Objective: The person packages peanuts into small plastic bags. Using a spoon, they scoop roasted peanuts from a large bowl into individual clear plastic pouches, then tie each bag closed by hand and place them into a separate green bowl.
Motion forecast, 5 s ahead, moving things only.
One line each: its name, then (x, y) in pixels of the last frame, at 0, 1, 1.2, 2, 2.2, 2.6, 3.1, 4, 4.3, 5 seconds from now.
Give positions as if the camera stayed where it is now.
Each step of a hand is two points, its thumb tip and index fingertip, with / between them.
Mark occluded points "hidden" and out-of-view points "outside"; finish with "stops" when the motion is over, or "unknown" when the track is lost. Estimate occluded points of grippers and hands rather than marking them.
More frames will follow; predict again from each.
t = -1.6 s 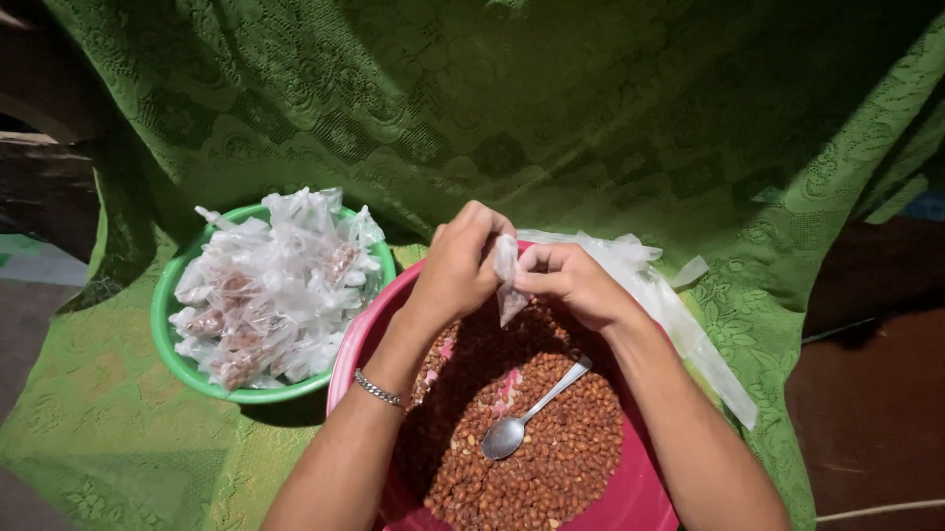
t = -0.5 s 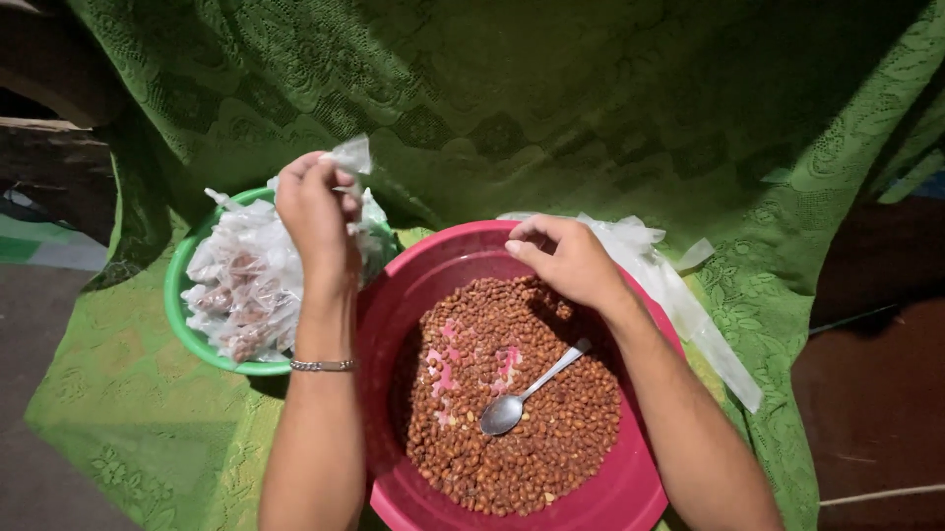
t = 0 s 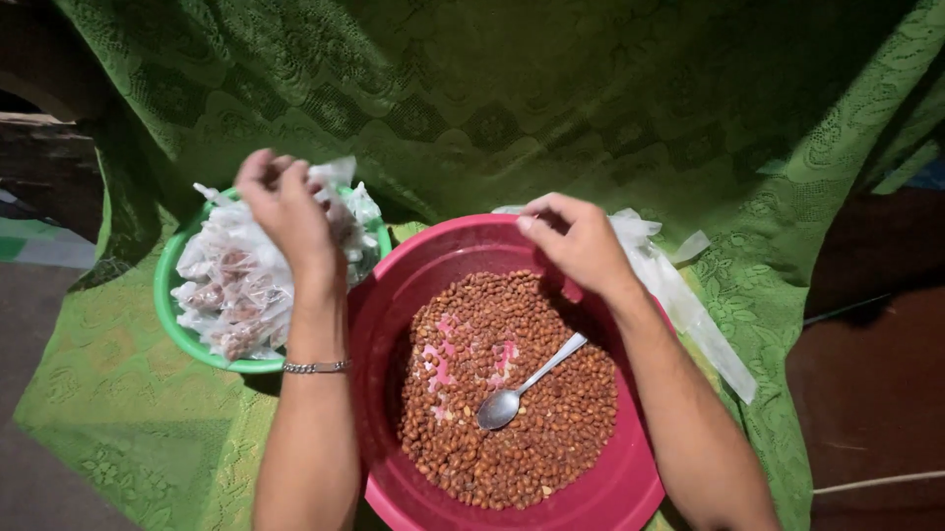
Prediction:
small clear plastic bag: hidden hidden hidden hidden hidden hidden (644, 190) (505, 231) (503, 244) (507, 262)
left hand: (301, 166)/(268, 162) (514, 254)/(507, 216) (512, 250)/(503, 218) (513, 250)/(506, 228) (513, 250)/(505, 228) (511, 252)/(505, 232) (513, 245)/(507, 225) (494, 192)/(493, 185) (502, 206)/(505, 203) (518, 225)/(516, 217)
right hand: (524, 231)/(519, 218) (732, 220)/(735, 214) (716, 262)/(719, 251) (682, 287)/(687, 281) (653, 274)/(661, 257) (636, 264)/(643, 247) (655, 212)/(653, 209) (520, 247)/(521, 247) (514, 240)/(516, 244) (523, 242)/(520, 249)

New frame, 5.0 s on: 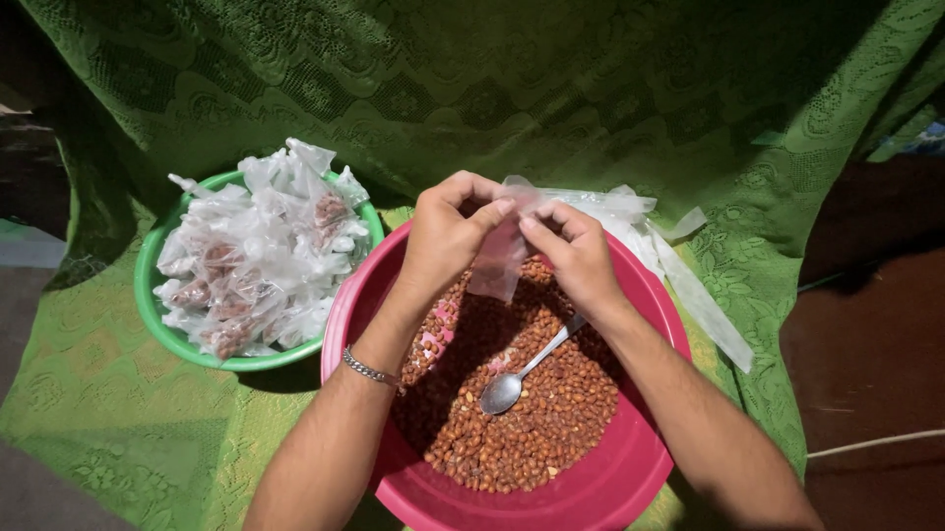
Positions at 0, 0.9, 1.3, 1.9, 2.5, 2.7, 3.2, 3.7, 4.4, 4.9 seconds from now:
metal spoon: (529, 366) (523, 371) (518, 364) (525, 254) (504, 333) (494, 360) (495, 402) (491, 410) (521, 358) (614, 285)
small clear plastic bag: (503, 240) (519, 204) (521, 210) (519, 202) (517, 207) (516, 211) (517, 217) (516, 221) (515, 226) (534, 266)
left hand: (515, 201)/(512, 193) (516, 207)/(515, 199) (519, 212)/(517, 203) (514, 210)/(516, 197) (510, 215)/(509, 204) (508, 218)/(507, 207) (511, 224)/(508, 215) (511, 227)/(507, 218) (510, 229)/(507, 221) (535, 265)/(529, 265)
right hand: (519, 218)/(517, 226) (542, 364)/(538, 354) (549, 356)/(545, 348) (557, 278)/(551, 261) (517, 330)/(523, 326) (513, 358)/(523, 352) (507, 396)/(515, 389) (501, 407)/(515, 395) (540, 352)/(549, 348) (639, 287)/(647, 301)

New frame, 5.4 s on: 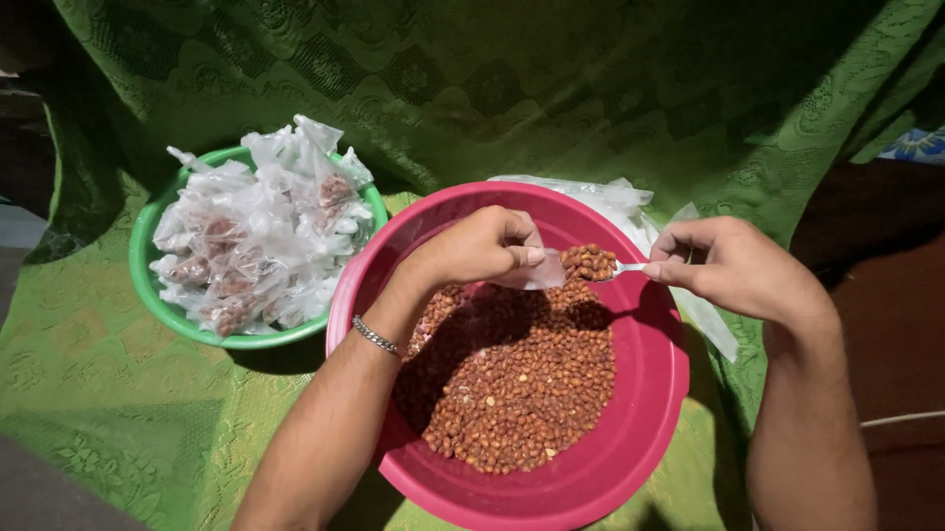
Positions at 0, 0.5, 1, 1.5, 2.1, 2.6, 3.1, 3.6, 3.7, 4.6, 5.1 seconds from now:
metal spoon: (622, 267) (612, 269) (606, 273) (607, 249) (611, 234) (605, 217) (555, 257) (510, 323) (510, 326) (524, 320) (524, 320)
small clear plastic bag: (534, 271) (529, 279) (527, 277) (532, 266) (536, 255) (534, 238) (519, 200) (487, 203) (481, 200) (547, 200) (569, 190)
left hand: (542, 255)/(531, 267) (546, 254)/(518, 272) (548, 253)/(526, 273) (544, 240)/(537, 248) (538, 228)/(537, 233) (536, 211)/(536, 218) (524, 171)/(521, 173) (491, 149)/(489, 144) (485, 147)/(484, 143) (537, 201)/(543, 224) (542, 193)/(535, 234)
right hand: (645, 269)/(654, 279) (634, 271)/(643, 283) (631, 273)/(644, 282) (632, 251)/(643, 244) (635, 234)/(646, 230) (647, 221)/(650, 222) (578, 259)/(582, 261) (530, 313)/(535, 297) (532, 305)/(528, 295) (541, 178)/(541, 178) (596, 154)/(589, 177)

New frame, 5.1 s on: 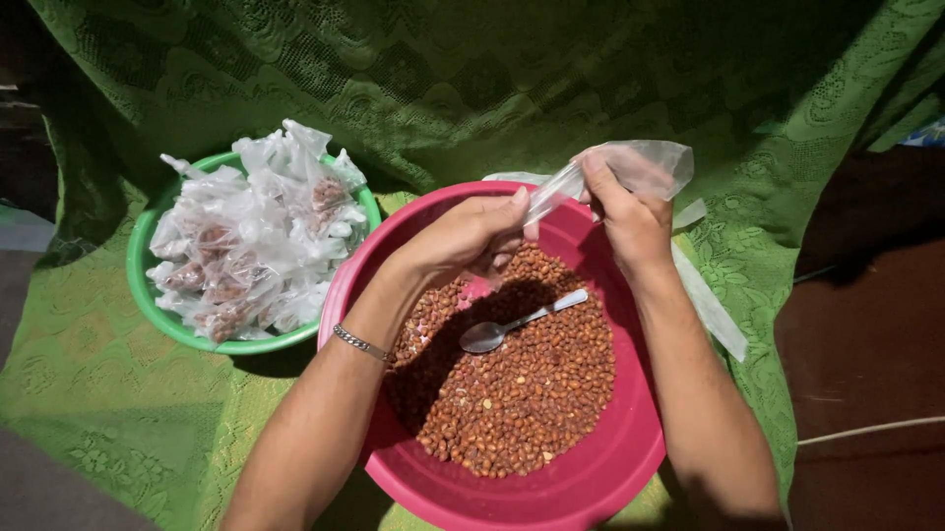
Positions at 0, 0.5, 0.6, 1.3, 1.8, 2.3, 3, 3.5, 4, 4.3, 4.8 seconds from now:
small clear plastic bag: (561, 189) (541, 162) (537, 179) (501, 208) (514, 207) (533, 261) (509, 243) (502, 229) (495, 218) (497, 226) (505, 219)
left hand: (532, 194)/(527, 235) (506, 200)/(503, 236) (507, 207)/(504, 242) (490, 189)/(492, 217) (526, 215)/(519, 189) (533, 242)/(544, 227) (506, 237)/(495, 244) (505, 208)/(505, 208) (497, 210)/(501, 209) (507, 222)/(507, 223) (513, 221)/(513, 213)
right hand: (589, 151)/(583, 175) (629, 135)/(701, 92) (568, 171)/(627, 107) (514, 219)/(510, 232) (530, 197)/(524, 215) (526, 212)/(532, 230) (512, 221)/(510, 237) (505, 223)/(505, 239) (506, 241)/(506, 243) (509, 226)/(503, 218) (512, 218)/(515, 217)

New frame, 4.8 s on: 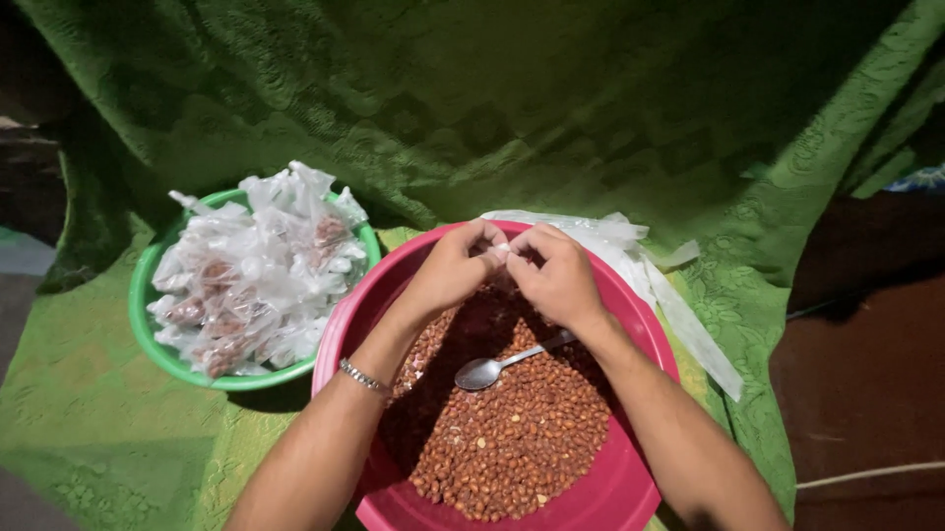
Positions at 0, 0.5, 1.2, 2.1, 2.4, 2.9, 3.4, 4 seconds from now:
small clear plastic bag: (499, 257) (518, 267) (510, 267) (454, 219) (283, 195) (216, 290) hidden hidden
left hand: (507, 259)/(507, 251) (511, 264)/(528, 246) (503, 250)/(508, 238) (425, 195)/(428, 185) (241, 174)/(234, 160) (200, 254)/(198, 244) (321, 236)/(310, 183) (499, 249)/(500, 222)
right hand: (506, 256)/(508, 255) (520, 252)/(523, 257) (510, 267)/(512, 268) (505, 261)/(503, 245) (501, 253)/(500, 241) (497, 254)/(495, 246) (494, 266)/(488, 251) (557, 232)/(545, 220)

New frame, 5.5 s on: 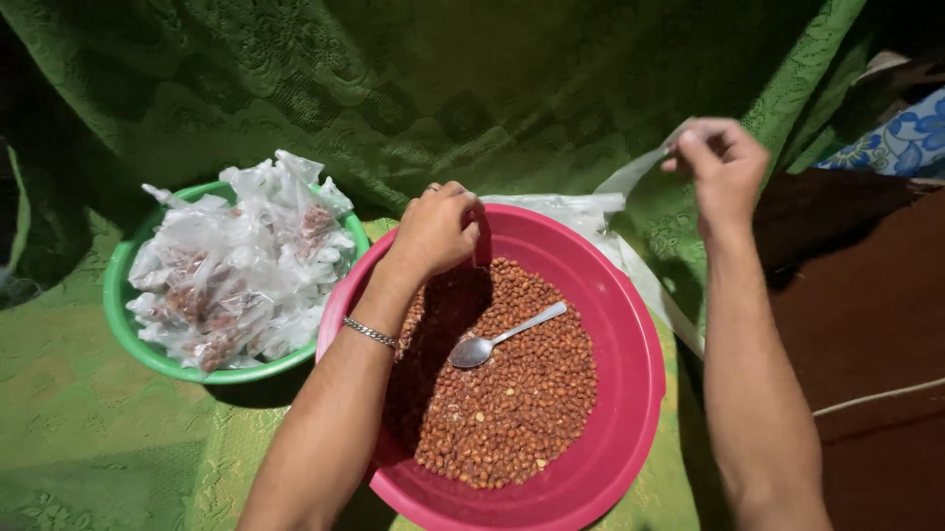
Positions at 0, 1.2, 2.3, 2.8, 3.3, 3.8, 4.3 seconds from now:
metal spoon: (505, 336) (505, 336) (505, 336) (505, 336) (505, 336) (489, 346) (541, 269)
small clear plastic bag: (639, 168) (495, 214) (494, 233) (490, 224) (474, 214) (463, 205) (460, 208)
left hand: (476, 228)/(476, 211) (494, 188)/(495, 192) (501, 187)/(494, 186) (509, 192)/(499, 184) (477, 182)/(475, 186) (463, 171)/(464, 172) (465, 170)/(465, 173)
right hand: (682, 134)/(685, 134) (505, 196)/(504, 182) (493, 207)/(515, 203) (505, 202)/(510, 203) (517, 292)/(520, 286) (517, 348)/(510, 328) (561, 268)/(562, 272)

